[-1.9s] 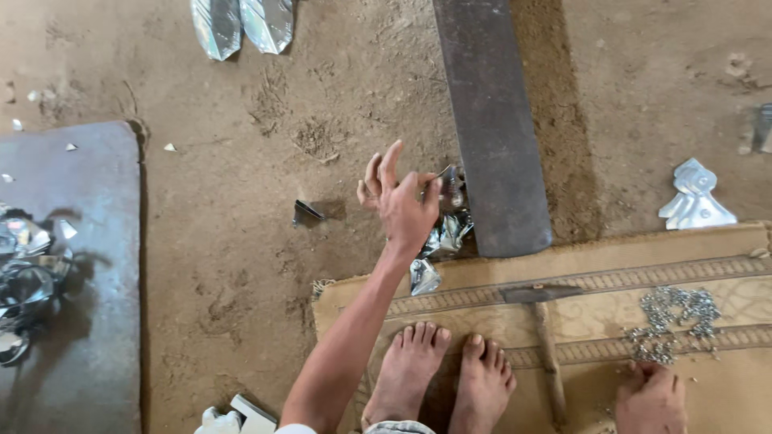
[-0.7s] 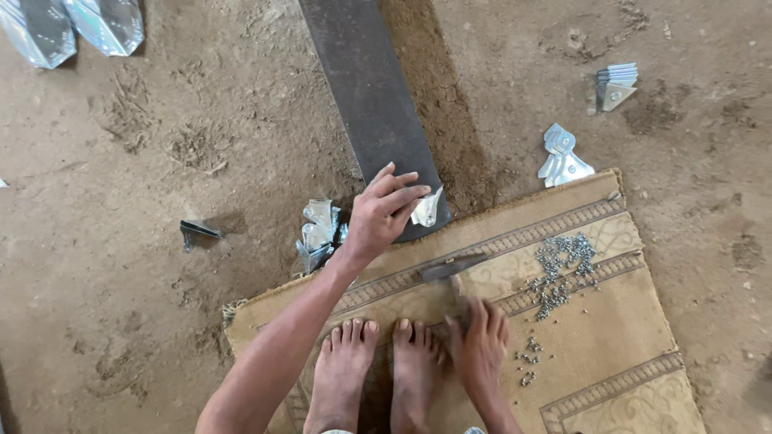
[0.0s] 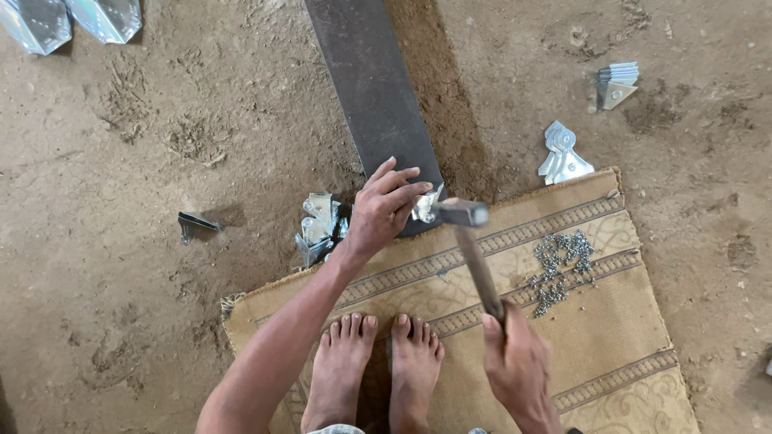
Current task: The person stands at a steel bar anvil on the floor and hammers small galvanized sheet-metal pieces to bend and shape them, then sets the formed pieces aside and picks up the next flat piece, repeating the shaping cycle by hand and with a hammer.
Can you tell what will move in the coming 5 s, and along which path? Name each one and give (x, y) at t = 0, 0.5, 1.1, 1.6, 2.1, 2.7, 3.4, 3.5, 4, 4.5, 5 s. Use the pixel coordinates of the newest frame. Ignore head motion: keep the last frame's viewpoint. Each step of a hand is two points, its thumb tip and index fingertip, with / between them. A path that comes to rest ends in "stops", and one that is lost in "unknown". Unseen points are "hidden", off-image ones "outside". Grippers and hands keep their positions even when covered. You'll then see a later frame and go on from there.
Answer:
hammer with wooden handle: (479, 271) (550, 302) (460, 306) (475, 286) (480, 289) (482, 277) (466, 265) (478, 280) (554, 296) (483, 295) (454, 292)
small galvanized corner piece: (426, 205) (426, 205) (406, 184) (428, 208) (428, 197) (425, 206) (425, 201) (424, 203) (424, 203) (425, 203) (196, 226)
left hand: (419, 197)/(428, 186) (420, 195)/(428, 185) (407, 188)/(424, 170) (420, 198)/(433, 183) (417, 189)/(431, 171) (416, 202)/(438, 185) (414, 199)/(434, 182) (414, 199)/(433, 182) (414, 198)/(433, 181) (417, 198)/(435, 181) (188, 254)/(211, 203)
right hand: (489, 327)/(495, 321) (538, 339)/(556, 338) (483, 324)/(489, 323) (491, 264)/(490, 261) (488, 320)/(505, 315) (498, 338)/(498, 334) (484, 327)/(489, 329) (492, 335)/(492, 332) (518, 335)/(530, 326) (472, 329)/(483, 323) (530, 298)/(537, 304)

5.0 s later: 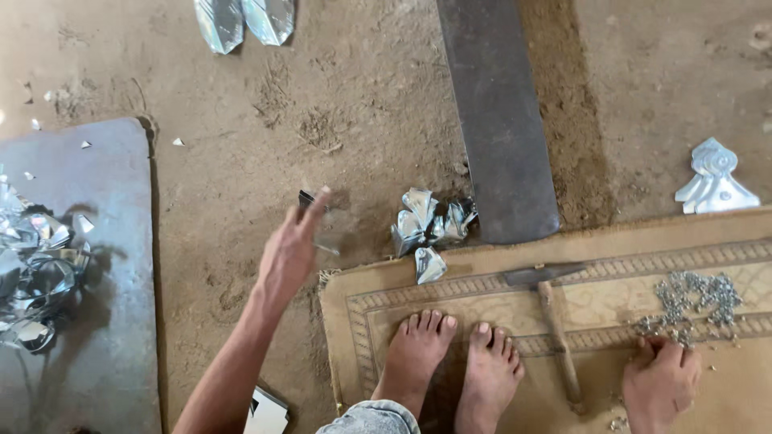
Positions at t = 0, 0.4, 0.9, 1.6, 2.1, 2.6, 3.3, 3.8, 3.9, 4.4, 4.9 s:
hammer with wooden handle: (556, 323) (556, 323) (556, 323) (567, 341) (593, 313) (624, 384) (581, 304) (581, 304) (581, 304) (569, 327) (579, 285)
small galvanized corner piece: hidden hidden (388, 152) (525, 219) (524, 219) (524, 218) (512, 210) (534, 229) (539, 211) (531, 215) (530, 215)
left hand: (304, 234)/(328, 193) (333, 214)/(328, 184) (390, 152)/(384, 137) (518, 206)/(526, 200) (515, 210)/(525, 202) (514, 210)/(527, 202) (503, 195)/(530, 187) (526, 218)/(545, 204) (527, 204)/(539, 181) (519, 205)/(540, 185) (524, 209)/(548, 195)
right hand: (642, 345)/(650, 353) (661, 389)/(660, 385) (559, 329)/(560, 320) (571, 395)/(570, 390) (597, 385)/(602, 380) (618, 404)/(632, 392) (591, 357)/(600, 352) (568, 302)/(570, 292) (538, 269)/(538, 261) (569, 376)/(586, 372) (577, 357)/(587, 359)

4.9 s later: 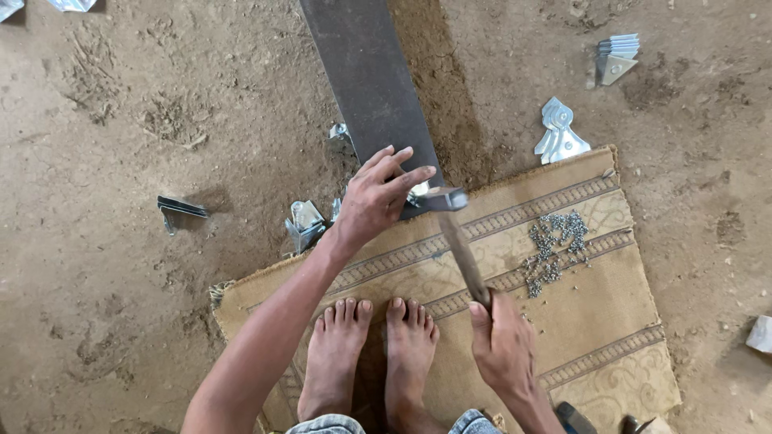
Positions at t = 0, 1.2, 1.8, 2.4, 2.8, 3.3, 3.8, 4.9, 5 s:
hammer with wooden handle: (463, 253) (432, 295) (432, 295) (432, 295) (446, 282) (478, 288) (472, 270) (456, 291) (456, 291)
small galvanized corner piece: (419, 189) (182, 207) hidden hidden hidden hidden hidden hidden hidden
small galvanized corner piece: (339, 133) (339, 133) (339, 133) (339, 133) (310, 143) (410, 197) (407, 200) (427, 191) (420, 199)
left hand: (412, 184)/(430, 168) (178, 243)/(183, 200) (324, 152)/(315, 113) (332, 167)/(334, 150) (306, 148)/(296, 127) (404, 187)/(414, 176) (402, 188)/(410, 179) (418, 178)/(423, 168) (409, 185)/(416, 176)
right hand: (476, 308)/(484, 307) (525, 280)/(531, 286) (542, 303)/(544, 303) (422, 224)/(422, 215) (447, 285)/(460, 265) (480, 334)/(479, 337) (485, 321)/(492, 309) (520, 279)/(521, 276) (507, 276)/(511, 276)

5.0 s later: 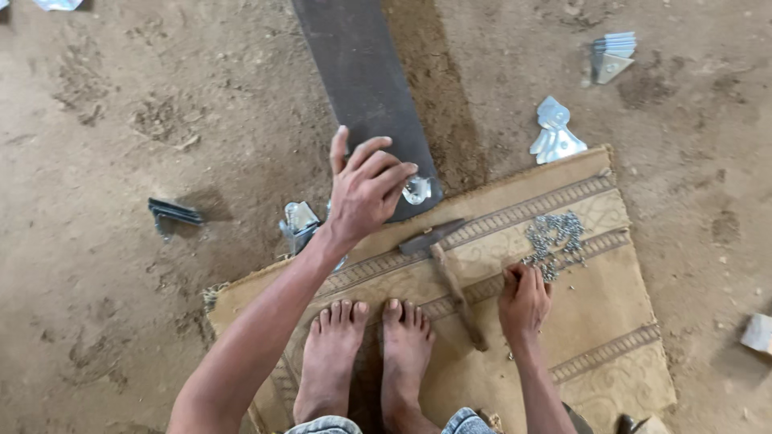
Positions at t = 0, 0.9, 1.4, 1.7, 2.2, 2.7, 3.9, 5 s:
hammer with wooden handle: (452, 285) (489, 285) (607, 347) (499, 268) (476, 262) (458, 289) (458, 289) (589, 349)
small galvanized corner piece: (416, 189) (419, 186) (416, 185) (414, 185) (410, 185) (158, 208) hidden hidden
small galvanized corner piece: hidden (298, 217) (298, 217) (298, 217) (298, 217) (298, 217) (394, 165) (412, 188)
left hand: (406, 178)/(412, 168) (407, 180)/(424, 165) (405, 178)/(423, 163) (402, 179)/(422, 166) (405, 179)/(424, 167) (166, 235)/(168, 180) (385, 154)/(385, 148) (406, 175)/(415, 167)
right hand: (503, 270)/(508, 269) (501, 343)/(498, 336) (546, 363)/(537, 338) (505, 327)/(516, 315) (468, 297)/(475, 296) (517, 306)/(522, 308) (433, 241)/(441, 225) (552, 361)/(542, 333)

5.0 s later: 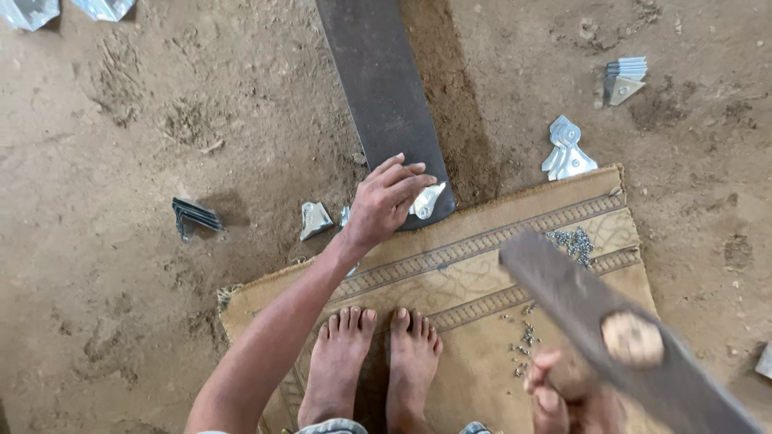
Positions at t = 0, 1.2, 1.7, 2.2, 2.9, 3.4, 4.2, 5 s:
hammer with wooden handle: (597, 362) (464, 295) (464, 295) (464, 295) (459, 299) (519, 317) (483, 298) (457, 297)
small galvanized corner piece: (426, 200) (427, 207) (374, 139) (362, 132) (430, 199) (429, 204) (430, 204) (188, 216)
left hand: (421, 188)/(431, 181) (419, 196)/(431, 181) (381, 157)/(371, 123) (364, 149)/(358, 117) (420, 187)/(429, 168) (420, 195)/(435, 179) (420, 196)/(438, 182) (188, 238)/(167, 190)
right hand: (561, 376)/(550, 347) (448, 259)/(452, 253) (447, 276)/(452, 267) (421, 150)/(426, 146) (457, 313)/(476, 302) (491, 338)/(493, 332) (474, 324)/(468, 323) (510, 329)/(515, 330)

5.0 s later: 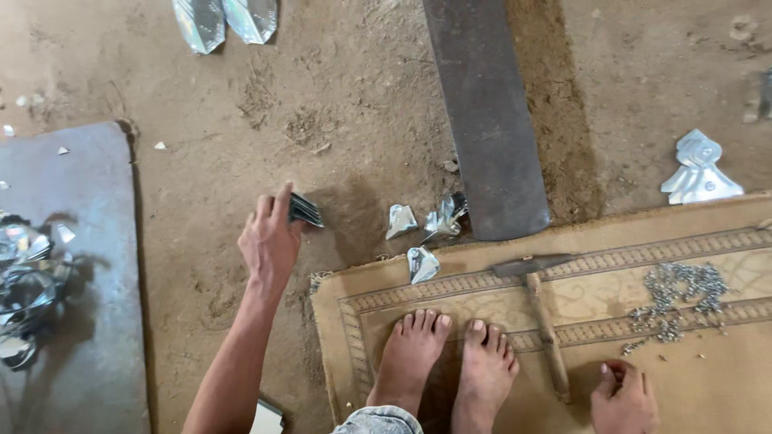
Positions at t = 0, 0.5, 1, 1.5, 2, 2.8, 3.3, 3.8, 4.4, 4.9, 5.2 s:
hammer with wooden handle: (544, 319) (544, 319) (544, 319) (544, 319) (544, 319) (544, 319) (544, 319) (566, 316) (648, 362) (610, 330) (693, 361)
small galvanized corner piece: (401, 221) (406, 202) (581, 127) (581, 127) (581, 127) (581, 127) hidden hidden hidden hidden hidden
small galvanized corner piece: (442, 219) (442, 219) (611, 182) (610, 175) (618, 199) (506, 210) (530, 192) (539, 209) stops
left hand: (298, 228)/(288, 185) (408, 229)/(403, 217) (458, 224)/(451, 194) (466, 199)/(471, 187) (546, 136)/(544, 129) (478, 231)/(468, 180) (512, 192)/(522, 171) (524, 207)/(546, 194) stops
right hand: (605, 367)/(611, 369) (616, 385)/(626, 382) (613, 383)/(621, 383) (617, 306)/(614, 298) (619, 200)/(624, 191) (519, 206)/(526, 198) (535, 239)/(540, 228) (592, 382)/(579, 381) (630, 401)/(624, 388) (587, 366)/(593, 360) (642, 399)/(644, 393)

